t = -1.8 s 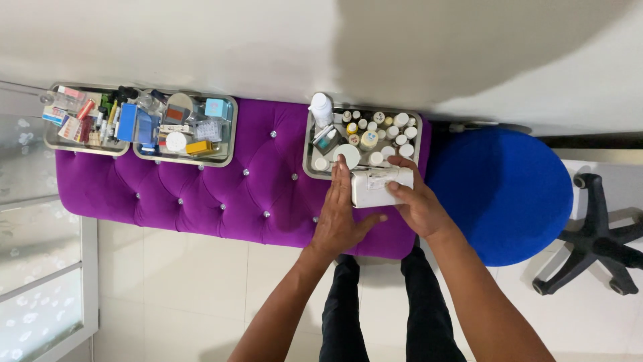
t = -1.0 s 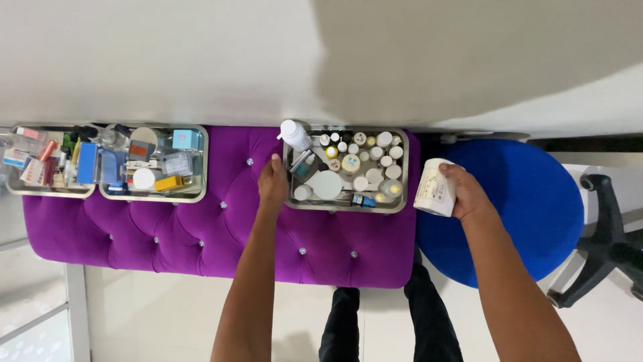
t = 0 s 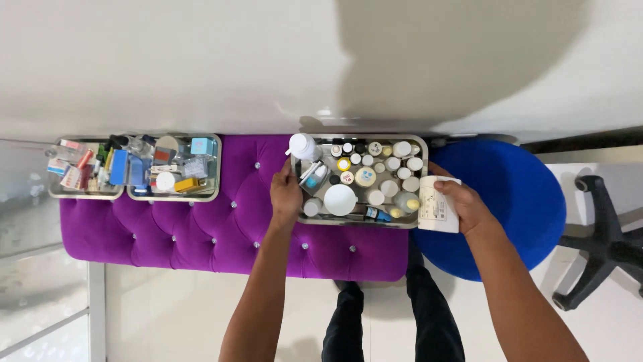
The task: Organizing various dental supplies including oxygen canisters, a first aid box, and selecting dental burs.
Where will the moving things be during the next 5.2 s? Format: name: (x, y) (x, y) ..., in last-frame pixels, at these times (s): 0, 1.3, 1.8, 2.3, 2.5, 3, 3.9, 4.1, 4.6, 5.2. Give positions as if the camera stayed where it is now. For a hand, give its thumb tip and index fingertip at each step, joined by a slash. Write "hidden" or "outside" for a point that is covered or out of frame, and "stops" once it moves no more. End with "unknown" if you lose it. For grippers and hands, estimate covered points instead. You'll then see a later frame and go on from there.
metal tray of small bottles: (360, 180) hidden outside outside outside outside outside outside outside outside
white cardboard sleeve: (439, 204) hidden outside outside outside outside outside outside outside outside
left hand: (292, 171)/(292, 156) outside outside outside outside outside outside outside outside outside

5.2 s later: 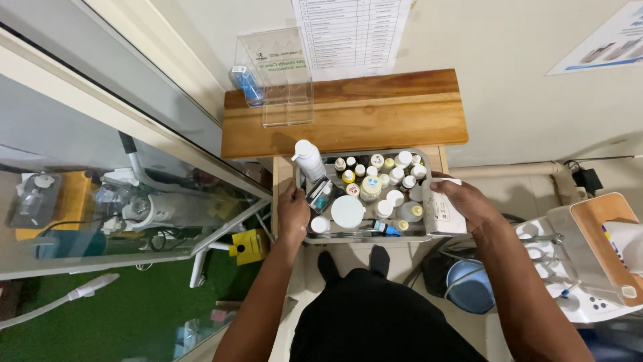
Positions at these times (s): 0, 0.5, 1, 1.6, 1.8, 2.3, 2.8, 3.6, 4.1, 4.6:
white cardboard sleeve: (444, 207) (463, 199) (413, 158) (406, 165) (407, 165) (412, 169) (410, 164) (422, 175) (428, 170) (429, 171)
silver case lid: hidden hidden hidden hidden hidden hidden hidden (379, 200) (375, 178) (392, 211)
left hand: (301, 189)/(296, 179) (280, 188)/(265, 177) (390, 181)/(372, 141) (375, 177)/(364, 138) (378, 178)/(366, 139) (385, 193)/(367, 143) (385, 190)/(364, 144) (374, 211)/(373, 167) (387, 207)/(373, 149) (371, 187)/(403, 194)
right hand: (434, 187)/(426, 176) (462, 173)/(453, 171) (444, 150)/(440, 147) (440, 165)/(440, 167) (442, 166)/(440, 171) (441, 172)/(441, 173) (444, 166)/(444, 165) (467, 168)/(441, 162) (441, 189)/(447, 157) (446, 174)/(446, 128)

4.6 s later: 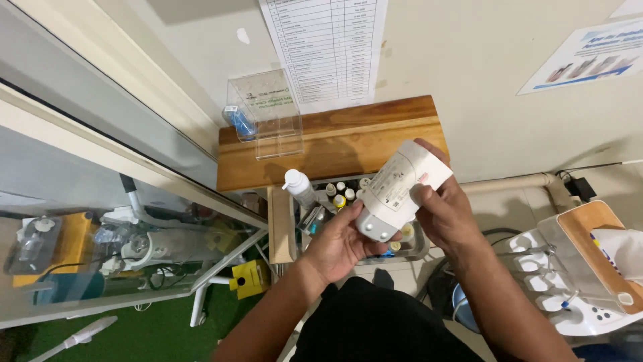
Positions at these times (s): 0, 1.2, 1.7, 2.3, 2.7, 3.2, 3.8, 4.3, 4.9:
white cardboard sleeve: (407, 183) (373, 156) (400, 125) (372, 140) (378, 143) stops
metal case of dental burs: (387, 211) (362, 201) (358, 221) (333, 189) (330, 187) (350, 193) (354, 200) (346, 193) (357, 200)
silver case lid: (378, 224) (359, 209) (358, 216) (348, 186) (347, 180) (369, 182) (401, 167) (405, 171) (406, 180)
left hand: (356, 202)/(388, 207) (330, 201)/(369, 204) (330, 223)/(365, 223) (323, 202)/(349, 192) (330, 202)/(353, 188) (357, 211)/(363, 184) (342, 223)/(357, 189) (318, 199)/(368, 184) (332, 179)/(368, 185)
right hand: (422, 184)/(420, 143) (377, 138)/(383, 130) (421, 96)/(416, 102) (370, 124)/(390, 108) (348, 220)/(355, 174) (373, 215)/(379, 172) (440, 167)/(405, 164) (450, 167)/(419, 160) (445, 168)/(417, 164)

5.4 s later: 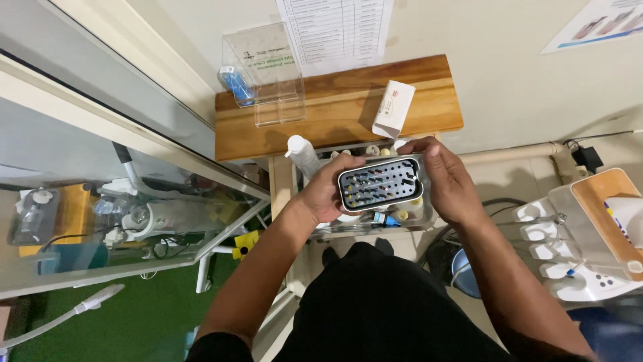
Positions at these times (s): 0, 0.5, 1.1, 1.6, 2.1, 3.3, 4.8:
metal case of dental burs: (379, 185) (385, 175) (394, 170) (396, 180) (391, 171) (383, 165) (382, 166)
silver case lid: (421, 181) (389, 194) hidden hidden (390, 193) (383, 188) (382, 188)
left hand: (355, 153)/(380, 161) (349, 141)/(375, 171) (343, 149)/(385, 165) (391, 218)/(382, 154) (387, 199)/(376, 153) (380, 191)/(367, 156) (379, 192)/(368, 151)
right hand: (433, 145)/(403, 154) (442, 145)/(392, 150) (390, 197)/(403, 150) (393, 206)/(401, 155) (400, 202)/(409, 142) (396, 146)/(394, 138) (399, 149)/(396, 141)

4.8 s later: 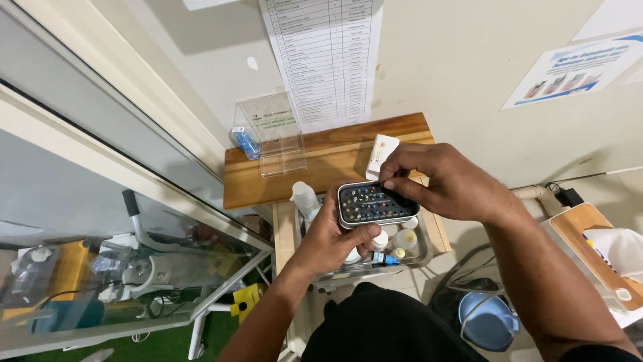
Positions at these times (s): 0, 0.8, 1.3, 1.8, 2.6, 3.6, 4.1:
right hand: (390, 187)/(386, 180) (394, 187)/(386, 177) (394, 191)/(380, 185) (403, 190)/(392, 180) (379, 216)/(372, 205) (369, 207)/(358, 197) (367, 205)/(353, 192)

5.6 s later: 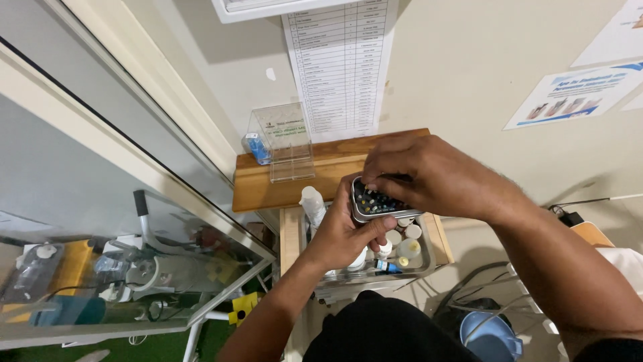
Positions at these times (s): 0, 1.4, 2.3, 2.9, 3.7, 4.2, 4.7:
metal case of dental burs: (385, 199) (383, 198) (381, 190) (381, 193) (378, 187) (369, 183) (372, 175)
silver case lid: (387, 216) hidden (383, 211) (384, 214) (373, 208) (365, 201) (375, 195)
left hand: (390, 218)/(374, 185) (390, 218)/(376, 185) (384, 216)/(365, 180) (381, 218)/(363, 179) (383, 209)/(363, 180) (378, 203)/(357, 175) (373, 199)/(354, 172)
right hand: (376, 190)/(370, 181) (384, 202)/(364, 191) (400, 219)/(392, 168) (402, 224)/(393, 165) (391, 201)/(387, 189) (384, 192)/(378, 178) (414, 109)/(408, 115)

